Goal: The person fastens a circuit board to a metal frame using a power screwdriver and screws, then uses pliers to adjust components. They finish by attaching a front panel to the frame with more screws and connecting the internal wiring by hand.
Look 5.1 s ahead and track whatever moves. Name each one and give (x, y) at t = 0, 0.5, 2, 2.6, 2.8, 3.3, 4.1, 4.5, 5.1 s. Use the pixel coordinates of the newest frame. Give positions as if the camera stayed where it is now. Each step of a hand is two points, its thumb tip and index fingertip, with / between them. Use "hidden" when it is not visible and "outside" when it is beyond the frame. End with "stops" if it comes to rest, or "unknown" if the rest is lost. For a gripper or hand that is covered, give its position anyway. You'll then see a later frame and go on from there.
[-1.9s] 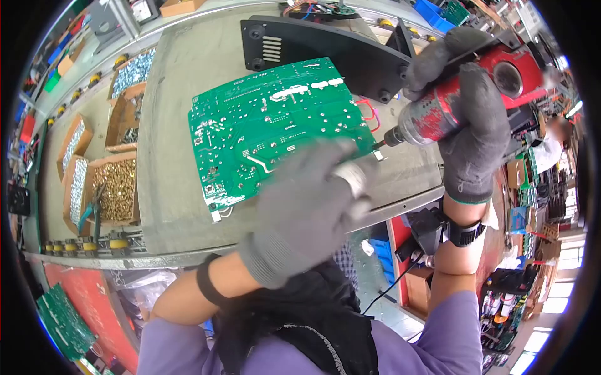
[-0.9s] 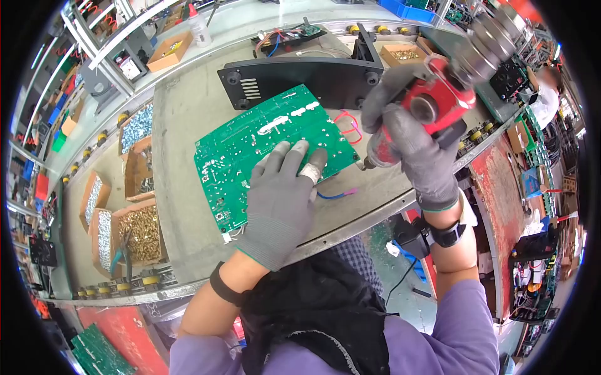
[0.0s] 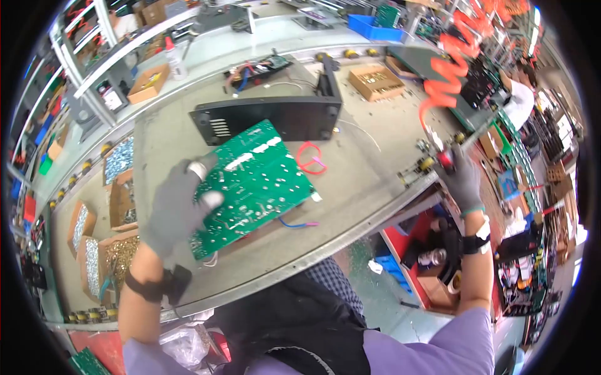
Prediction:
green circuit board: (249, 187) (238, 191) (227, 163) (287, 134) stops
black metal frame with fan: (277, 114) (277, 114) (289, 175) (368, 151) stops
red power screwdriver: (445, 159) hidden hidden hidden hidden (342, 249) (310, 236) stops
gray work pallet: (254, 192) (254, 192) (254, 192) (254, 192) (236, 183) (240, 181) (277, 169) stops
left hand: (218, 195)/(213, 160) (214, 156)/(207, 170) (188, 132)/(189, 130) (127, 224)/(135, 223) (139, 245)/(144, 244) (149, 255)/(154, 239) (194, 253)/(192, 242) (185, 236)/(183, 225) (218, 220)/(218, 211)
right hand: (439, 169)/(451, 149) (392, 122)/(396, 98) (299, 154)/(308, 132) (483, 199)/(476, 188) (479, 197)/(480, 187) (349, 261)/(348, 239) (317, 258)/(308, 223) (315, 260)/(304, 224) (305, 262)/(314, 242)

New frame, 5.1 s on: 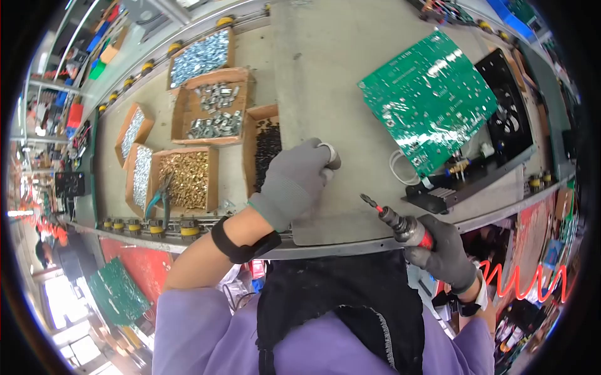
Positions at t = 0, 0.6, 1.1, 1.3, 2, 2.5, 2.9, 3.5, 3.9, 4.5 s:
green circuit board: (428, 101) (428, 101) (428, 101) (428, 101) (435, 101) (442, 102) (448, 100) (449, 103) stops
red power screwdriver: (413, 232) (410, 234) (411, 236) (413, 237) (477, 256) (460, 273) (460, 268) (460, 262) (465, 266) (471, 265)
small black screw: hidden (363, 183) (373, 196) (374, 195) (446, 189) (439, 207) (443, 208) (445, 204) (454, 205) (460, 205)
left hand: (323, 171)/(326, 162) (359, 168)/(355, 177) (377, 190)/(360, 183) (372, 201)/(363, 185) (398, 119)/(396, 128) (441, 121)/(440, 124) (458, 125)/(455, 128) (459, 119)/(456, 125) (460, 124)/(457, 127) (463, 124)/(462, 124)
right hand: (402, 258)/(414, 234) (400, 259)/(414, 239) (401, 260)/(416, 239) (403, 261)/(418, 240) (478, 285)/(463, 251) (440, 303)/(460, 265) (438, 296)/(460, 264) (437, 285)/(459, 256) (441, 291)/(463, 259) (451, 286)/(469, 261)

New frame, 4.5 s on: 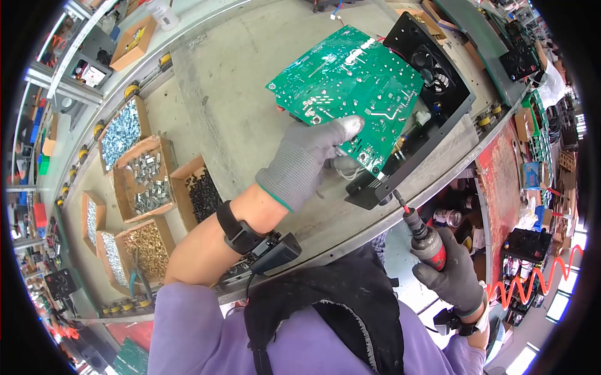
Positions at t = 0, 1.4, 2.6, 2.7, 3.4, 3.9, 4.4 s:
green circuit board: (349, 94) (357, 89) (327, 112) stops
red power screwdriver: (428, 246) (428, 238) (398, 266) (393, 264) (337, 268) (331, 268) (414, 241)
small black screw: hidden hidden hidden (248, 215) (247, 260) (230, 269) (413, 193)
left hand: (356, 120)/(360, 116) (359, 115)/(364, 112) (257, 204)/(250, 182) (250, 223)/(247, 204) (230, 242)/(243, 252) (218, 256)/(220, 253) (411, 174)/(395, 160)
right hand: (410, 274)/(427, 240) (409, 267)/(430, 229) (386, 305)/(397, 256) (382, 303)/(392, 254) (330, 309)/(331, 257) (326, 315)/(330, 252) (401, 293)/(412, 230)

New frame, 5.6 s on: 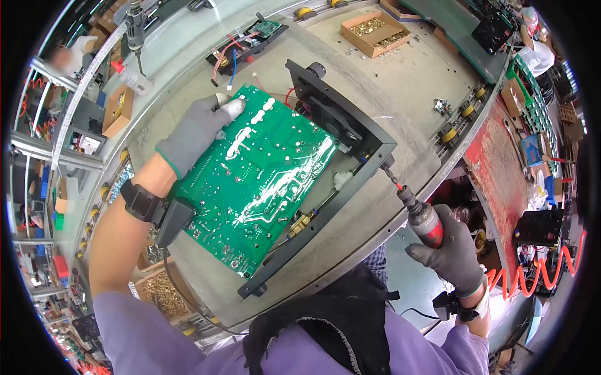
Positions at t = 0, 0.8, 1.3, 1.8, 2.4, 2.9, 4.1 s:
green circuit board: (252, 176) (274, 170) (276, 174) (272, 176) (270, 178) (177, 207) (186, 196)
black metal frame with fan: (343, 192) (343, 192) (343, 192) (343, 192) (347, 185) (192, 176) (192, 212)
red power screwdriver: (424, 221) (427, 217) (429, 213) (484, 170) (504, 173) stops
left hand: (244, 105)/(242, 113) (267, 89)/(259, 93) (274, 98)/(264, 107) (192, 117)/(204, 118) (199, 216)/(219, 180) (186, 297)/(144, 264) (214, 286)/(209, 288)
right hand: (408, 251)/(425, 216) (410, 249)/(430, 214) (412, 243)/(435, 207) (479, 178)/(491, 171) (384, 108)/(382, 91) (160, 124)/(155, 112) (352, 173)/(354, 138)

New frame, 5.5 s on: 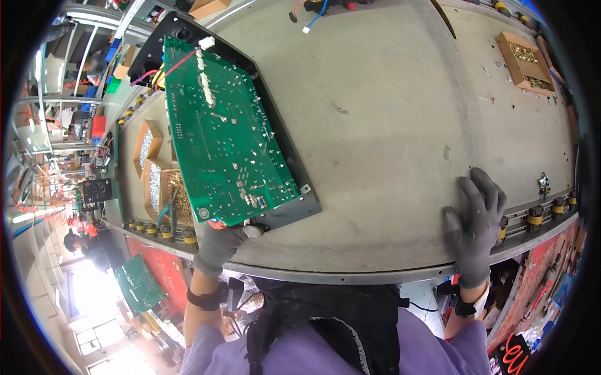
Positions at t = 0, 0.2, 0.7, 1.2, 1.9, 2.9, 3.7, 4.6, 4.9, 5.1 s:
green circuit board: (225, 136) (222, 134) (222, 130) (234, 125) (246, 95) (344, 33) stops
black metal frame with fan: (263, 127) (262, 119) (257, 137) (256, 142) (276, 115) (325, 80) stops
black front panel with small board and wires: outside outside outside outside outside (487, 162) (405, 263) (371, 328) (372, 319) (375, 315)
left hand: (262, 235)/(249, 201) (262, 236)/(253, 210) (266, 233)/(251, 210) (279, 225)/(263, 200) (291, 226)/(298, 204) (328, 216)/(335, 195) (379, 259)/(392, 192) (377, 250)/(363, 235) (381, 251)/(367, 232) (382, 253)/(368, 235)
right hand: (455, 211)/(466, 180) (454, 211)/(466, 180) (453, 210)/(465, 180) (337, 228)/(341, 193) (433, 12)/(428, 20) (535, 164)/(527, 156) (436, 304)/(467, 257) (459, 357)/(398, 331) (457, 339)/(397, 320) (467, 323)/(401, 313)

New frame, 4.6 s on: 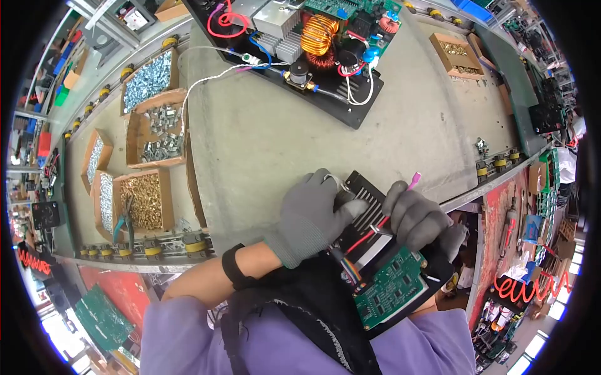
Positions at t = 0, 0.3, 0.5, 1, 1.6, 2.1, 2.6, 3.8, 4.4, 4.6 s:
black front panel with small board and wires: (385, 258) (381, 238) (379, 228) (369, 226) (403, 219) (423, 77) (418, 91) (417, 100) (424, 94) (420, 96)
left hand: (357, 203)/(339, 194) (361, 202)/(343, 190) (361, 204)/(345, 192) (335, 182)/(328, 167) (318, 218)/(320, 196) (341, 124)/(340, 130) (320, 101)/(329, 89) (329, 103)/(326, 100) (323, 99)/(318, 101) (323, 101)/(317, 101)
right hand: (476, 232)/(410, 252) (466, 210)/(406, 237) (466, 199)/(407, 230) (466, 184)/(416, 217) (472, 168)/(417, 190) (444, 101)/(430, 118) (429, 113)/(416, 122) (427, 130)/(416, 126) (428, 135)/(415, 122) (429, 138)/(414, 123)

